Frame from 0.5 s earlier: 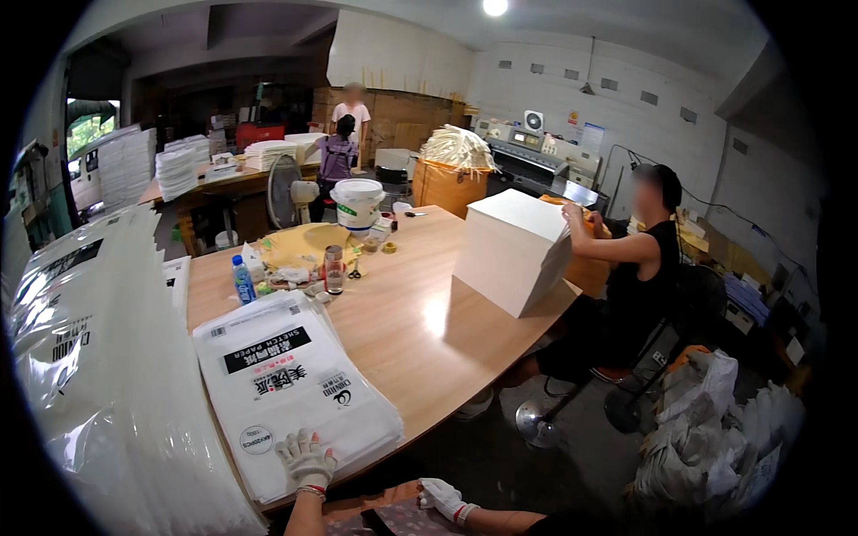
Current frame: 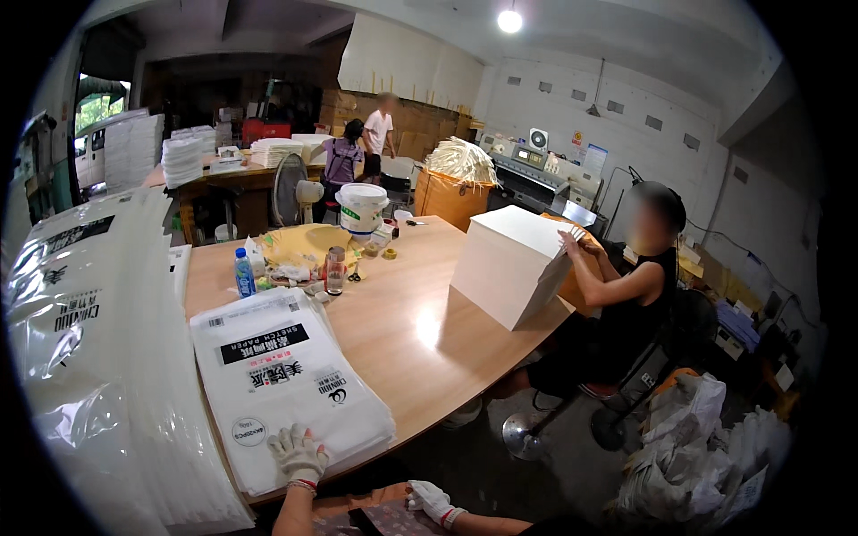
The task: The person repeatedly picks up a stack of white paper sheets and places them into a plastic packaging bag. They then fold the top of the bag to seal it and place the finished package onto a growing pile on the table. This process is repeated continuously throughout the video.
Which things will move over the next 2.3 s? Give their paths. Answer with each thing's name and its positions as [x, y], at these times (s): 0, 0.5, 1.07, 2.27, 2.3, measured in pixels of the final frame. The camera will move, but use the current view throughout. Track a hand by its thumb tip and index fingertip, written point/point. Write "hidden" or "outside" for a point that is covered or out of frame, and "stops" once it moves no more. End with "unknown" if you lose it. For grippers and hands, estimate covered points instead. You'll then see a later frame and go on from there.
thin stack of white paper sheets: hidden [543, 235] [543, 235] [543, 235] [444, 341]
left hand: [322, 450]/[308, 433] [320, 449]/[306, 432] [323, 449]/[308, 432] [349, 520]/[344, 512] [350, 521]/[344, 514]
right hand: [415, 484]/[408, 486] [414, 484]/[407, 487] [421, 483]/[412, 486] [459, 418]/[463, 394] [454, 416]/[456, 389]

